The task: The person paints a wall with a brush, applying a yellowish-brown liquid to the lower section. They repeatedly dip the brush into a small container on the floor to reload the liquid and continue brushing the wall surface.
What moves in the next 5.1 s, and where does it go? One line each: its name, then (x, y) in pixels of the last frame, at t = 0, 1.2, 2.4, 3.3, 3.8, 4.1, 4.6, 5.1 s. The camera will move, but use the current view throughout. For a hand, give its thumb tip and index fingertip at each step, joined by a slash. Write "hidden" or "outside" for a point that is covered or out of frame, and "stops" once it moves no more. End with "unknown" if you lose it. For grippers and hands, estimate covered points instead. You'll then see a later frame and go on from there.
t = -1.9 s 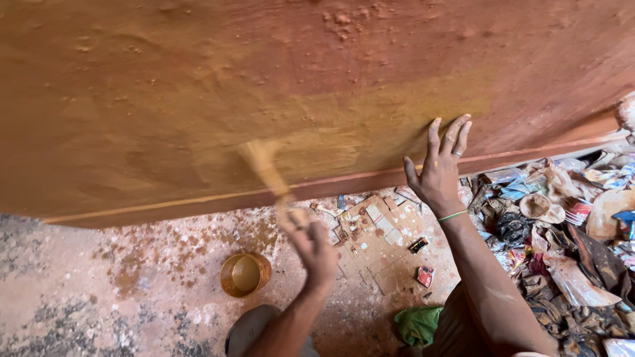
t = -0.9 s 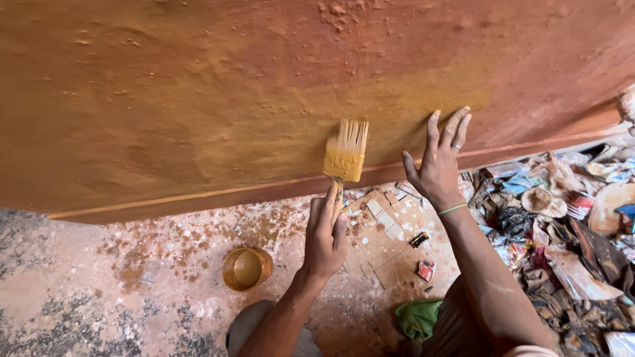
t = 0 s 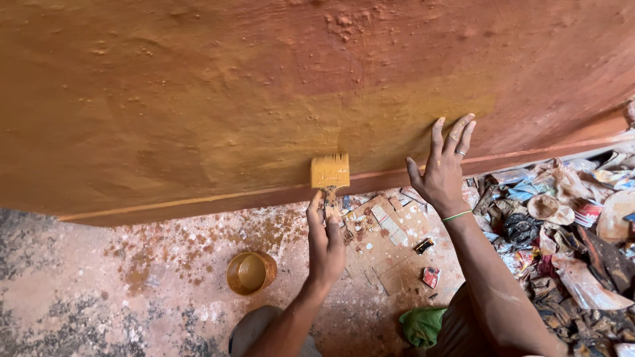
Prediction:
paint-covered flat paintbrush: (330, 178) (352, 188) (340, 188) (346, 177) (327, 184) (362, 176) (314, 175) (348, 174)
left hand: (330, 215)/(318, 193) (358, 228)/(350, 206) (352, 228)/(336, 208) (351, 222)/(336, 198) (347, 233)/(328, 208) (367, 227)/(356, 197) (332, 228)/(311, 201) (352, 226)/(344, 197)

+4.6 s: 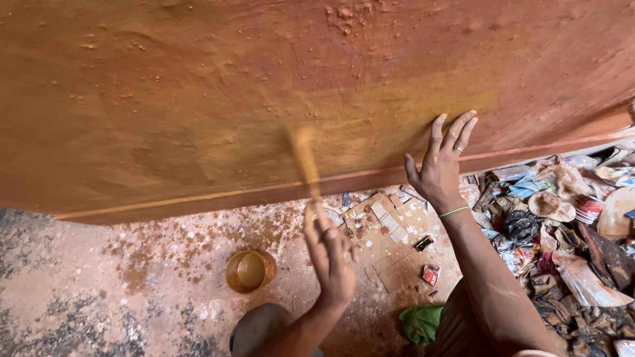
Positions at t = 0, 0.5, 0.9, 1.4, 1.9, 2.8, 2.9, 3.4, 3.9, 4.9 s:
paint-covered flat paintbrush: (311, 173) (346, 171) (321, 170) (248, 181) (287, 182) (295, 172) (253, 183) (345, 176) (288, 189) (239, 195)
left hand: (329, 226)/(308, 199) (350, 223)/(342, 195) (326, 222)/(311, 194) (282, 212)/(256, 196) (307, 229)/(289, 207) (311, 225)/(291, 203) (293, 228)/(267, 208) (348, 226)/(339, 201) (307, 229)/(288, 210) (257, 225)/(244, 212)

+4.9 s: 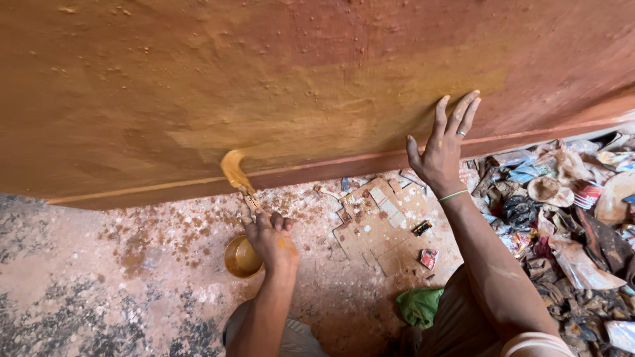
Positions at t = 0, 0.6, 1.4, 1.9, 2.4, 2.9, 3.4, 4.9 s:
paint-covered flat paintbrush: (240, 182) (362, 166) (336, 166) (192, 183) (285, 174) (280, 164) (295, 168) (232, 263)
left hand: (258, 212)/(246, 200) (338, 217)/(338, 193) (326, 214)/(329, 192) (230, 209)/(214, 199) (296, 203)/(287, 187) (293, 209)/(273, 190) (312, 211)/(301, 192) (202, 299)/(178, 282)
right hand: (408, 138)/(445, 97) (408, 135)/(446, 96) (406, 135)/(446, 98) (406, 136)/(446, 96) (404, 134)/(444, 97) (404, 135)/(444, 97) (394, 134)/(438, 100) (247, 264)/(255, 264)

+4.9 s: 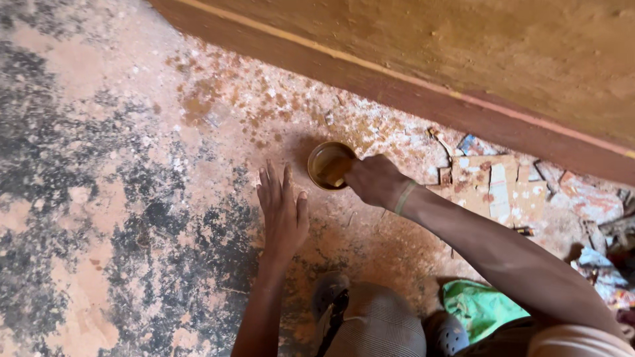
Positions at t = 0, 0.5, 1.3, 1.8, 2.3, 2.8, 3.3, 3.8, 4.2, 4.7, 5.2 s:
paint-covered flat paintbrush: (339, 173) (336, 166) (623, 190) (485, 133) (614, 174) (625, 163) (535, 144) outside (476, 142) (556, 162) (502, 136)
left hand: (302, 194)/(285, 165) (311, 184)/(295, 154) (431, 131)/(427, 86) (424, 118)/(414, 83) (421, 118)/(412, 83) (415, 113)/(413, 79) (416, 112)/(413, 82) (418, 113)/(418, 79) (415, 112)/(415, 78) (410, 109)/(408, 80) (411, 110)/(408, 79)
right hand: (356, 182)/(362, 186) (364, 188)/(349, 161) (600, 213)/(606, 208) (481, 169)/(477, 159) (595, 195)/(584, 197) (602, 190)/(598, 186) (531, 180)/(527, 173) outside (490, 181)/(489, 169) (529, 180)/(524, 181) (487, 165)/(488, 155)

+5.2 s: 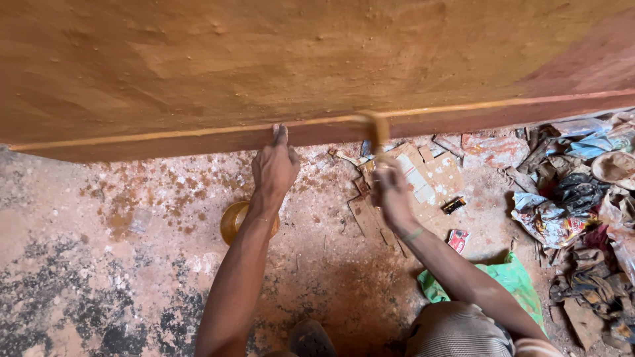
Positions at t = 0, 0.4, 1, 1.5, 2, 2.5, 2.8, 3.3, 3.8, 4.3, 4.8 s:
paint-covered flat paintbrush: (378, 141) (346, 144) (436, 152) (350, 143) (406, 143) (444, 147) (432, 143) (448, 147) (387, 147) (493, 137) (362, 175)
right hand: (379, 171)/(376, 162) (345, 177)/(343, 168) (428, 179)/(433, 172) (360, 170)/(351, 174) (401, 167)/(400, 163) (442, 171)/(444, 163) (430, 166)/(428, 162) (447, 170)/(450, 160) (396, 180)/(395, 170) (476, 160)/(483, 155) (374, 204)/(371, 194)

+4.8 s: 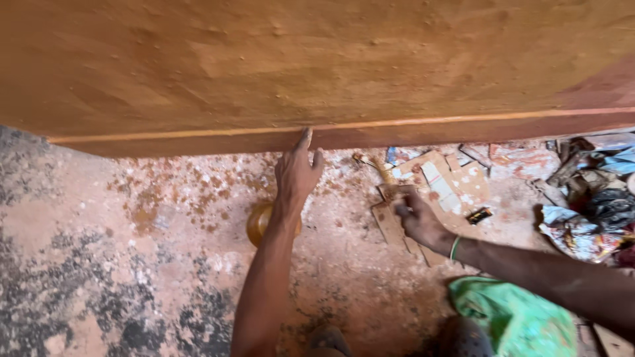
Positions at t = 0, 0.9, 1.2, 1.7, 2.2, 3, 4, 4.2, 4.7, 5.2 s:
paint-covered flat paintbrush: (387, 178) (350, 153) (351, 151) (379, 162) (293, 173) (334, 168) (334, 158) (397, 171) (270, 176) (361, 171)
left hand: (317, 150)/(304, 128) (259, 147)/(238, 129) (258, 151)/(239, 131) (257, 152)/(241, 132) (259, 154)/(239, 132) (259, 154)/(241, 131) (256, 154)/(244, 127) (254, 157)/(243, 132) stops
right hand: (397, 208)/(394, 198) (348, 181)/(351, 167) (343, 175)/(344, 164) (372, 184)/(377, 176) (306, 191)/(302, 181) (344, 188)/(344, 185) (335, 178)/(335, 171) (384, 188)/(391, 178) (282, 193)/(277, 186) (349, 194)/(354, 186)

